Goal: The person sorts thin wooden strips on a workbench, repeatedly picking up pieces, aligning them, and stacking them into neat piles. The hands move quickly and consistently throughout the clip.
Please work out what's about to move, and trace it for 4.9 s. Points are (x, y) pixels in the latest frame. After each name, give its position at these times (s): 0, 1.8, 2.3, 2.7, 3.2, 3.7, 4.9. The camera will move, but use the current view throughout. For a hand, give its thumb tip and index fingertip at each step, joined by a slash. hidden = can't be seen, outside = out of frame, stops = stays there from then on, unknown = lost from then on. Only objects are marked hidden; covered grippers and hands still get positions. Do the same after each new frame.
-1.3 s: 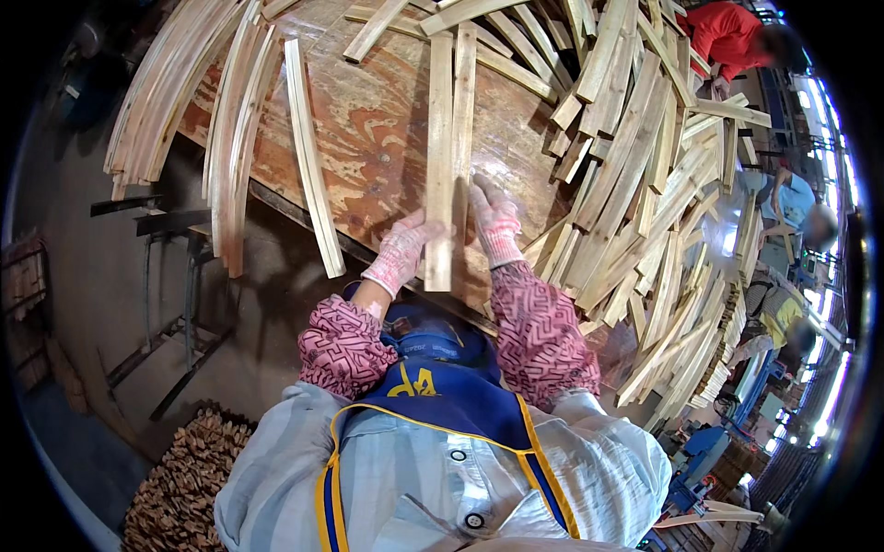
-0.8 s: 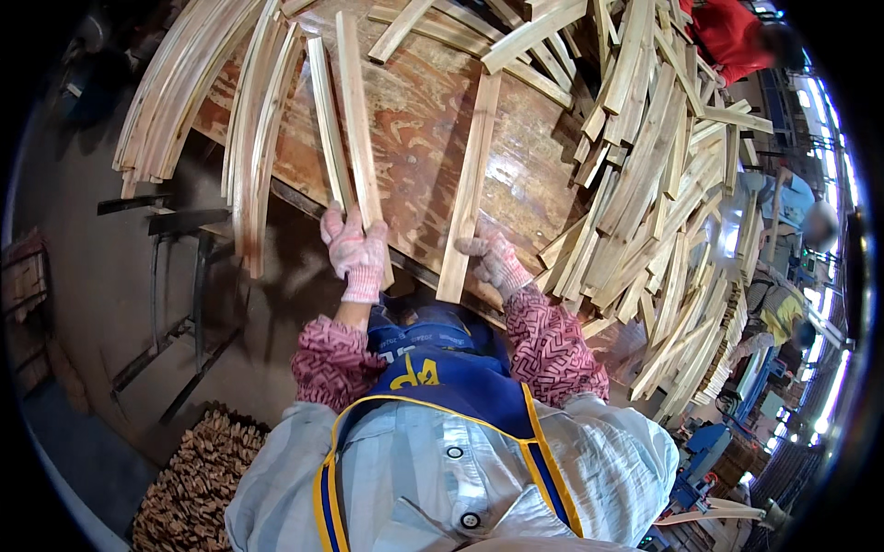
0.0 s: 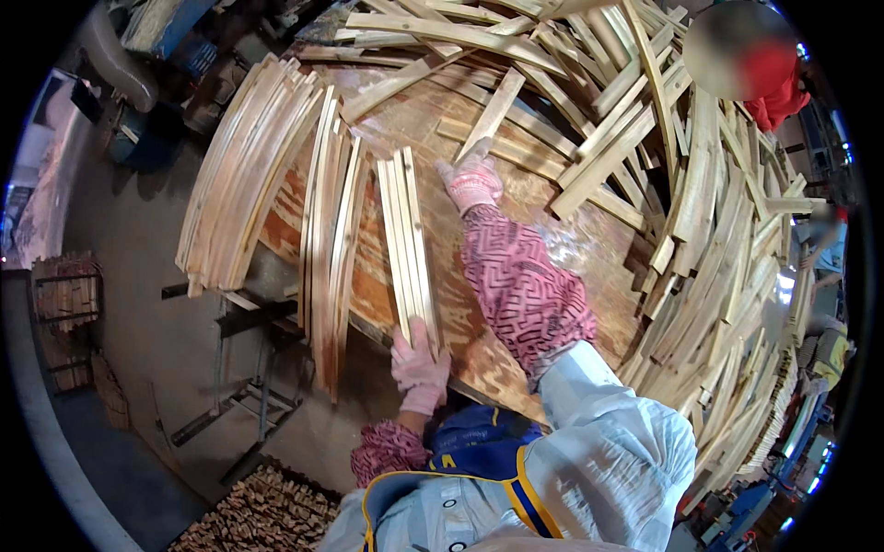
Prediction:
tan wooden strip: (490, 117) (429, 224) (429, 224) (429, 224) (429, 224) (429, 224) (428, 232)
flat light wooden strip: hidden (494, 256) (458, 283) (456, 283) (460, 299) (478, 284) (554, 221)
pale wooden strip: hidden hidden hidden (527, 75) (543, 105) (505, 324) hidden
left hand: (446, 351)/(415, 318) (498, 333)/(496, 321) (462, 373)/(461, 361) (461, 383)/(458, 368) (457, 364)/(470, 365) (492, 387)/(497, 378) (475, 380)/(470, 353)
right hand: (447, 165)/(486, 148) (550, 198)/(549, 183) (537, 137)/(539, 123) (546, 111)/(545, 94) (573, 142)/(570, 125) (511, 409)/(511, 396) (710, 459)/(719, 459)

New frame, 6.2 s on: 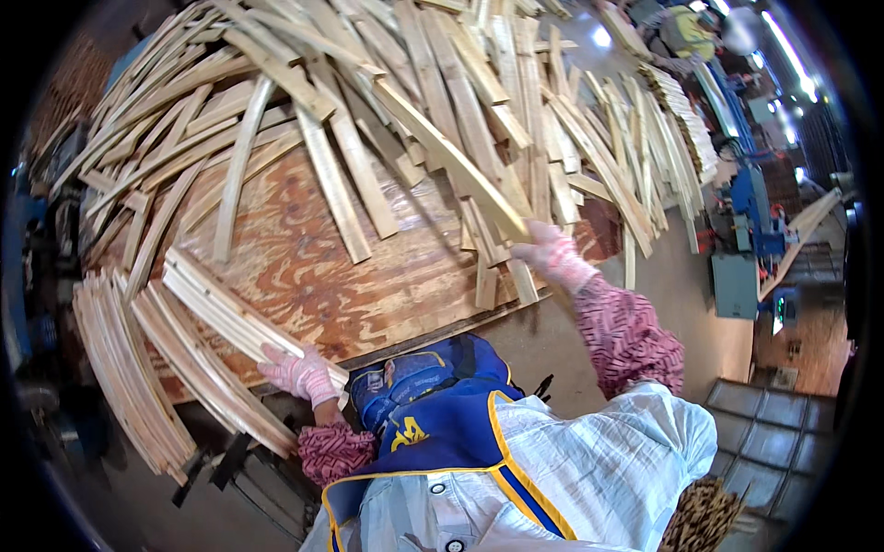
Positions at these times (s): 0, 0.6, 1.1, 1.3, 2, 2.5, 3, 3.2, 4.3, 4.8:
yellowish wooden strip: (453, 159) (285, 68) hidden hidden hidden hidden hidden hidden hidden hidden
whitish wooden strip: (239, 163) (253, 151) (289, 257) (252, 265) (240, 321) (240, 321) (240, 321) (240, 321) hidden hidden
tan wooden strip: hidden hidden (291, 95) (303, 181) (291, 249) (284, 259) (238, 358) (221, 349) (228, 355) hidden
pale wooden strip: hidden hidden (301, 89) (321, 183) (332, 168) (325, 176) (287, 268) (284, 281) (257, 522) (255, 459)
light wooden strip: (331, 186) (331, 186) (331, 186) (331, 186) (331, 186) (329, 167) (290, 261) (284, 271) hidden hidden
long yellowish wooden strip: (249, 172) (249, 172) (249, 172) (249, 172) (249, 172) (249, 172) (249, 172) (249, 172) (239, 179) (295, 231)
left hand: (302, 347)/(259, 347) (250, 234)/(223, 221) (343, 320)/(333, 299) (331, 326)/(299, 319) (323, 298)/(333, 283) (326, 307)/(325, 300) (317, 417)/(291, 416) (294, 404)/(263, 401) (286, 494)/(284, 511) (262, 454)/(258, 449)
right hand: (509, 249)/(514, 230) (403, 99)/(409, 64) (331, 151)/(331, 136) (359, 220)/(350, 225) (368, 258)/(375, 232) (348, 237)/(352, 206) (339, 305)/(330, 307) (340, 316)/(332, 315) (282, 171)/(276, 146) (332, 262)/(326, 223)

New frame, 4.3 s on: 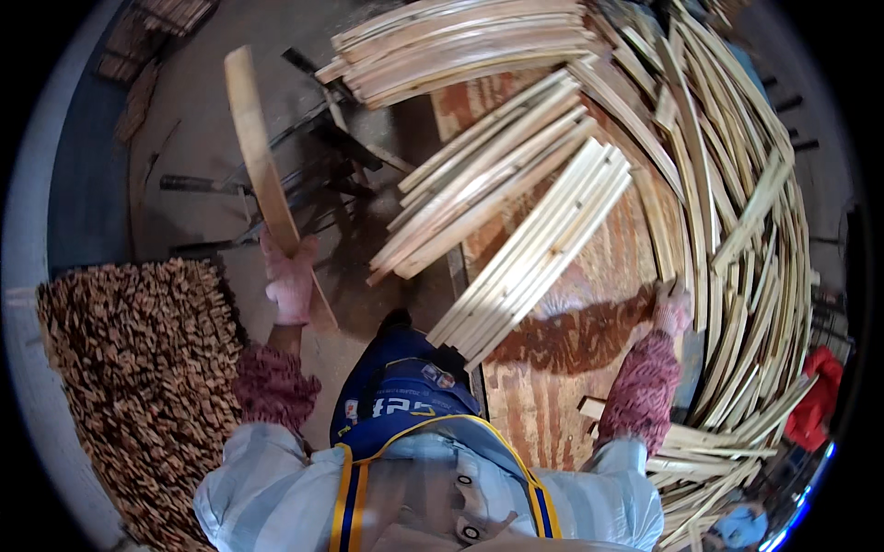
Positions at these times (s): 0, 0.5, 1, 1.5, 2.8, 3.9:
pale wooden strip: (269, 186) (334, 163) (352, 157) hidden hidden hidden
long yellowish wooden strip: (655, 228) (598, 291) (589, 295) hidden hidden hidden
thin wooden strip: hidden hidden hidden (693, 272) (612, 327) (606, 286)
small bunch of wooden strips: hidden hidden hidden hidden (663, 456) (611, 390)
left hand: (314, 240)/(286, 226) (340, 175)/(346, 170) (351, 181)/(346, 181) (403, 268)/(421, 253) (520, 335)/(525, 298) (593, 405)/(584, 394)
right hand: (656, 281)/(676, 274) (573, 333)/(609, 333) (559, 332)/(601, 334) (597, 323)/(612, 332) (531, 357)/(531, 348) (545, 424)/(555, 406)

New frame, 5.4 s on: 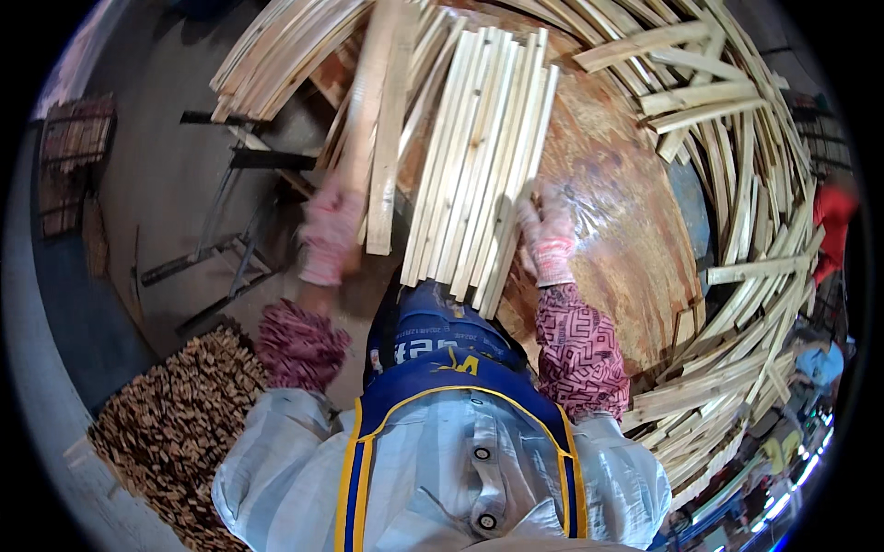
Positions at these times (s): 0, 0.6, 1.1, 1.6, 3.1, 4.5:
small bunch of wooden strips: (376, 124) (388, 116) (349, 114) (365, 129) stops
bundle of aligned pale strips: (479, 166) (479, 166) (479, 166) (481, 178) (489, 169) (492, 137)
left hand: (353, 195)/(349, 172) (354, 111)/(349, 100) (359, 121)/(346, 88) (447, 168)/(438, 136) (496, 240)/(486, 199) (478, 190)/(436, 147)
right hand: (511, 205)/(538, 182) (372, 173)/(417, 139) (452, 176)/(456, 174) (506, 260)/(520, 245) (515, 242)/(544, 231) (502, 200)/(540, 190)

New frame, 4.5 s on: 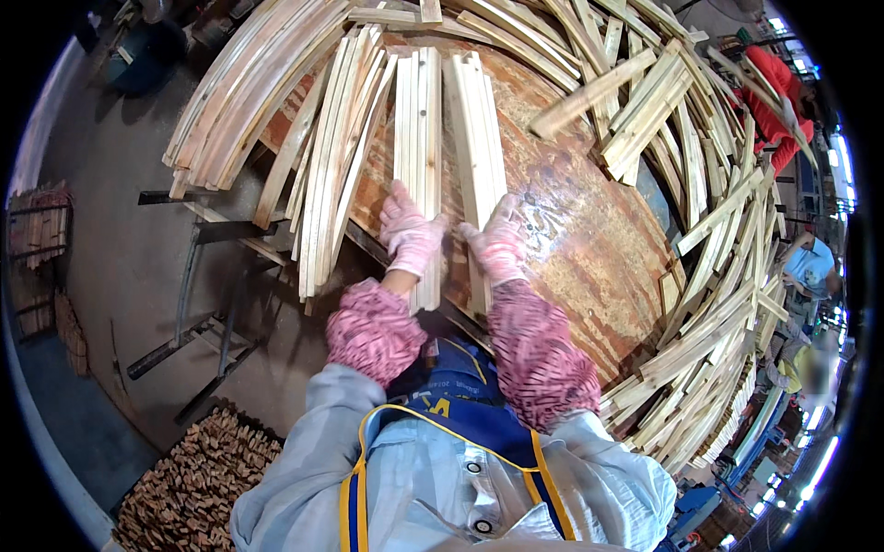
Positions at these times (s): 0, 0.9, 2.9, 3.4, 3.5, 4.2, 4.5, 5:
bundle of aligned pale strips: (445, 166) (462, 230) (481, 230) (488, 238) (488, 238) (466, 211) (480, 227) (557, 337)
pinkish wooden strip: hidden hidden (445, 207) (395, 221) (365, 205) (356, 153) stops
left hand: (442, 220)/(393, 188) (432, 228)/(411, 212) (459, 273)/(433, 218) (406, 218)/(391, 199) (380, 208)/(357, 182) (448, 240)/(398, 200) (463, 281)/(435, 241) (514, 404)/(516, 353)
right hand: (467, 223)/(499, 205) (503, 247)/(500, 236) (443, 302)/(474, 255) (433, 275)/(446, 235) (512, 242)/(521, 226) (461, 255)/(484, 233) (486, 271)/(502, 257) (540, 389)/(553, 390)

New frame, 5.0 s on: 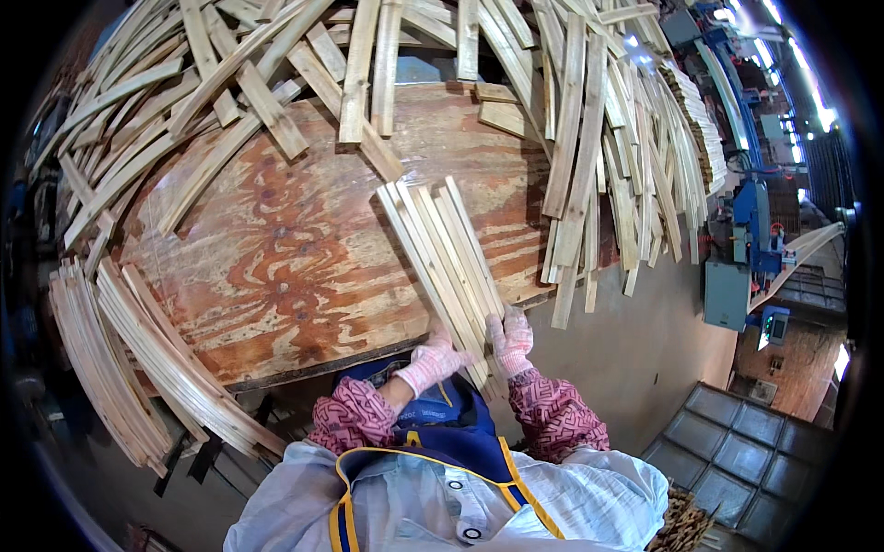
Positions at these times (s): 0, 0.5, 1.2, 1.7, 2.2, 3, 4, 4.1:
bundle of aligned pale strips: (445, 276) (478, 255) (483, 198) stops
reddish-streaked wooden strip: (235, 69) (235, 69) (297, 49) (251, 179) (235, 256) (194, 324) (179, 339) (179, 339)
knotty tan wooden strip: (260, 97) (260, 97) (260, 97) (311, 101) (288, 229) (265, 255) hidden hidden
pale wooden strip: hidden hidden (339, 0) (339, 0) (339, 0) (339, 0) (339, 0) (352, 29)
left hand: (474, 359)/(438, 316) (483, 329)/(452, 289) (277, 135)/(258, 107) (279, 324)/(299, 309) (248, 330)/(276, 314) (276, 401)/(261, 378) (241, 354)/(223, 367) (249, 347)/(226, 351)
right hand: (489, 319)/(505, 303) (506, 291)/(524, 285) (439, 208)/(455, 180) (323, 152)/(342, 116) (325, 277)/(315, 266) (304, 290)/(306, 279) (349, 113)/(370, 91) (331, 101)/(363, 85)

